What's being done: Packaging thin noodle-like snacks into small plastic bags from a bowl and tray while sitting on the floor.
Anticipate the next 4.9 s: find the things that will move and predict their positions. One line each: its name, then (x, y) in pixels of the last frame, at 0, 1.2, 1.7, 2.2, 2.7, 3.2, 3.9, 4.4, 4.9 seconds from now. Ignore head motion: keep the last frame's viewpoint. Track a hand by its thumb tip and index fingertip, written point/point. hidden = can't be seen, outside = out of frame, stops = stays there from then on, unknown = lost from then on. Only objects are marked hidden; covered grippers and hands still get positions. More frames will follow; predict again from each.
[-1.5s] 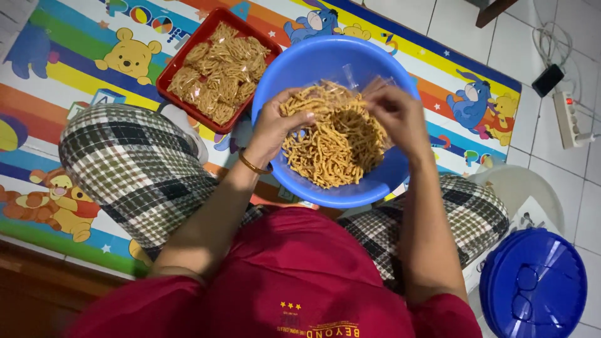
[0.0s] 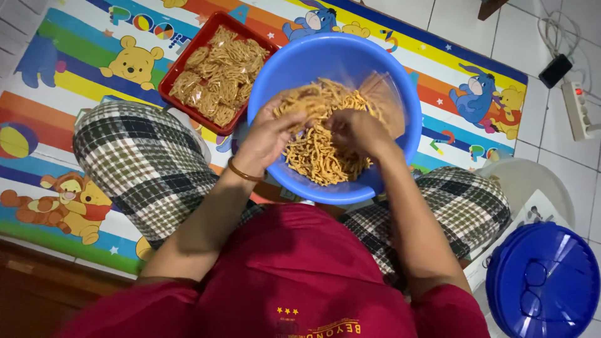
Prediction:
clear plastic bag of snack sticks: (305, 103) (319, 112) (312, 102) (316, 102) (317, 104) (317, 115) (295, 101) (288, 97) (289, 100)
thin snack stick: hidden hidden hidden (338, 120) (369, 83) hidden hidden hidden hidden
left hand: (300, 115)/(295, 93) (320, 130)/(313, 101) (313, 120)/(305, 96) (313, 122)/(305, 97) (313, 123)/(306, 96) (318, 130)/(314, 105) (285, 95)/(284, 87) (276, 90)/(279, 83) (254, 86)/(281, 84)
right hand: (338, 139)/(336, 131) (354, 99)/(364, 80) (358, 98)/(357, 91) (350, 124)/(349, 117) (384, 80)/(398, 72) (340, 100)/(352, 81) (334, 127)/(332, 121) (325, 111)/(323, 107) (323, 114)/(320, 113)

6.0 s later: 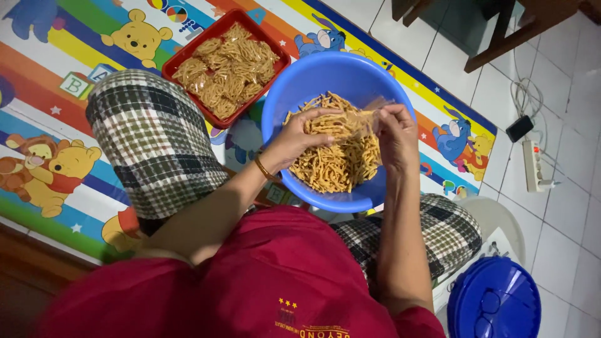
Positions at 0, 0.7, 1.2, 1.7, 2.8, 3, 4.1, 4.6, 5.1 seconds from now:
clear plastic bag of snack sticks: (336, 124) (324, 119) (319, 111) (326, 114) (327, 120) (324, 119) (331, 121) (335, 126) (340, 127)
left hand: (333, 140)/(336, 111) (327, 132)/(326, 108) (320, 116)/(311, 97) (325, 123)/(318, 105) (330, 134)/(330, 114) (317, 109)/(321, 104) (334, 132)/(331, 108) (336, 140)/(334, 119) (317, 106)/(346, 125)
right hand: (383, 111)/(388, 110) (358, 116)/(356, 111) (357, 116)/(355, 116) (398, 112)/(401, 106) (366, 113)/(357, 94) (371, 108)/(372, 86) (383, 118)/(389, 111) (356, 125)/(363, 118) (362, 127)/(363, 118)

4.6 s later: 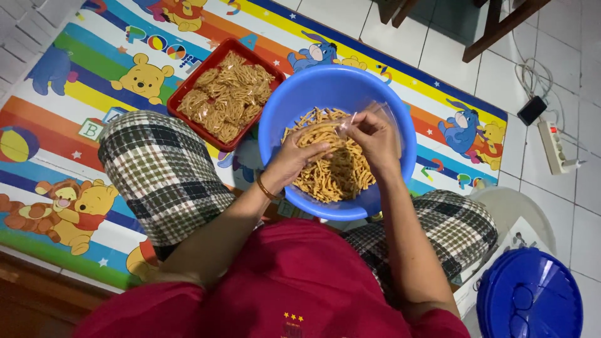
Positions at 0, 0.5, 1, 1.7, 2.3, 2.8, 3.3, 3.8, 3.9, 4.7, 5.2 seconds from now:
clear plastic bag of snack sticks: (324, 133) (328, 133) (322, 125) (320, 128) (326, 134) (322, 135) (316, 135) (320, 118) (321, 117) (333, 137) (338, 142)
thin snack stick: hidden hidden hidden hidden hidden hidden hidden hidden hidden (370, 100) (356, 107)
left hand: (327, 146)/(324, 127) (302, 117)/(336, 130) (311, 130)/(316, 119) (304, 121)/(310, 115) (315, 133)/(320, 119) (324, 145)/(324, 123) (318, 136)/(316, 119) (313, 127)/(311, 115) (315, 128)/(310, 117) (333, 160)/(331, 125) (338, 174)/(339, 142)
right hand: (343, 129)/(349, 122) (348, 130)/(348, 122) (375, 128)/(378, 124) (350, 142)/(348, 135) (360, 120)/(371, 109) (342, 129)/(343, 119) (351, 121)/(342, 116) (351, 130)/(352, 121) (333, 148)/(336, 145) (379, 89)/(388, 80) (361, 93)/(371, 82)

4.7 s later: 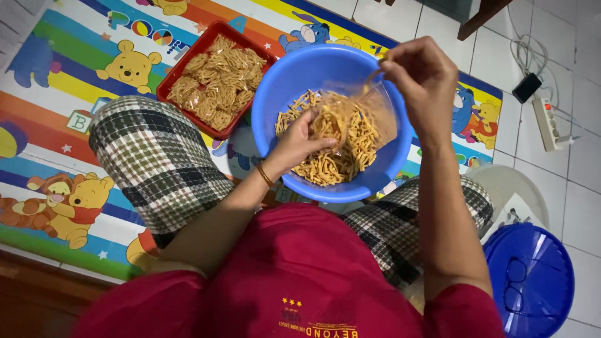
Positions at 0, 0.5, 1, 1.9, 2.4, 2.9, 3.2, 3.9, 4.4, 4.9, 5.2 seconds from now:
clear plastic bag of snack sticks: (332, 120) (336, 126) (331, 127) (293, 92) (303, 99) (330, 125) (332, 125) (311, 107) (310, 105) (324, 118) (327, 122)
thin snack stick: (371, 79) (356, 87) hidden hidden hidden hidden hidden hidden hidden hidden hidden
thin snack stick: hidden hidden hidden hidden hidden hidden hidden hidden hidden (357, 86) (347, 110)
left hand: (332, 143)/(328, 108) (337, 158)/(337, 125) (337, 155)/(333, 124) (310, 108)/(297, 88) (316, 115)/(307, 97) (330, 149)/(336, 124) (334, 152)/(335, 132) (325, 126)/(315, 106) (324, 126)/(314, 103) (330, 141)/(331, 120) (331, 145)/(333, 124)
right hand: (380, 66)/(389, 57) (361, 71)/(372, 59) (348, 102)/(350, 94) (331, 140)/(331, 134) (354, 127)/(349, 120) (370, 81)/(374, 66) (351, 104)/(350, 92) (365, 125)/(367, 117) (349, 154)/(352, 148) (360, 69)/(358, 58) (349, 98)/(347, 93)

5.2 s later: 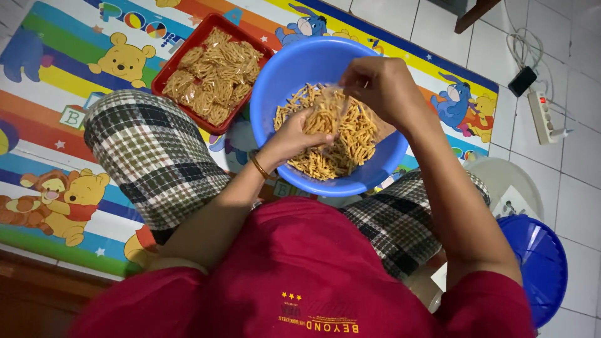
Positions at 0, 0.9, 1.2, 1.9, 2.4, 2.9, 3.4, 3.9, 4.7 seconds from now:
clear plastic bag of snack sticks: (324, 115) (327, 123) (325, 123) (327, 123) (319, 112) (306, 97) (311, 103) (325, 129) (326, 141)
left hand: (329, 139)/(330, 118) (330, 145)/(335, 124) (333, 148)/(333, 122) (330, 143)/(334, 122) (324, 132)/(329, 110) (279, 77)/(316, 78) (276, 77)/(320, 83) (311, 90)/(324, 103) (323, 99)/(333, 112)
right hand: (346, 91)/(344, 85) (352, 110)/(346, 109) (340, 109)/(339, 105) (342, 108)/(336, 100) (327, 89)/(326, 89) (328, 143)/(325, 139) (323, 150)/(327, 144) (373, 88)/(373, 81) (343, 126)/(347, 116)

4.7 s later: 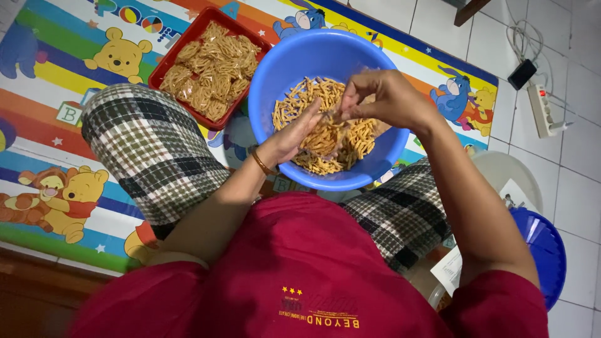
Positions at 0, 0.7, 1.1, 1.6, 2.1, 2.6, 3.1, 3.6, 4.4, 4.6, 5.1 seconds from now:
clear plastic bag of snack sticks: (324, 135) (326, 141) (326, 137) (334, 128) (330, 127) (331, 130) (332, 131) (331, 136) (319, 139) (333, 129) (333, 128)
left hand: (320, 92)/(331, 106) (326, 100)/(330, 111) (323, 102)/(327, 110) (336, 147)/(342, 118) (336, 142)/(341, 120) (338, 142)/(342, 123) (338, 151)/(344, 127) (337, 137)/(344, 123) (316, 104)/(349, 129) (322, 102)/(338, 108) (333, 127)/(336, 118)
right hand: (341, 119)/(344, 109) (344, 129)/(344, 119) (350, 121)/(349, 113) (354, 108)/(357, 117) (352, 104)/(344, 114) (343, 119)/(345, 124) (360, 94)/(374, 124) (352, 124)/(355, 123) (340, 117)/(347, 114) (341, 105)/(347, 107) (343, 109)/(344, 109)

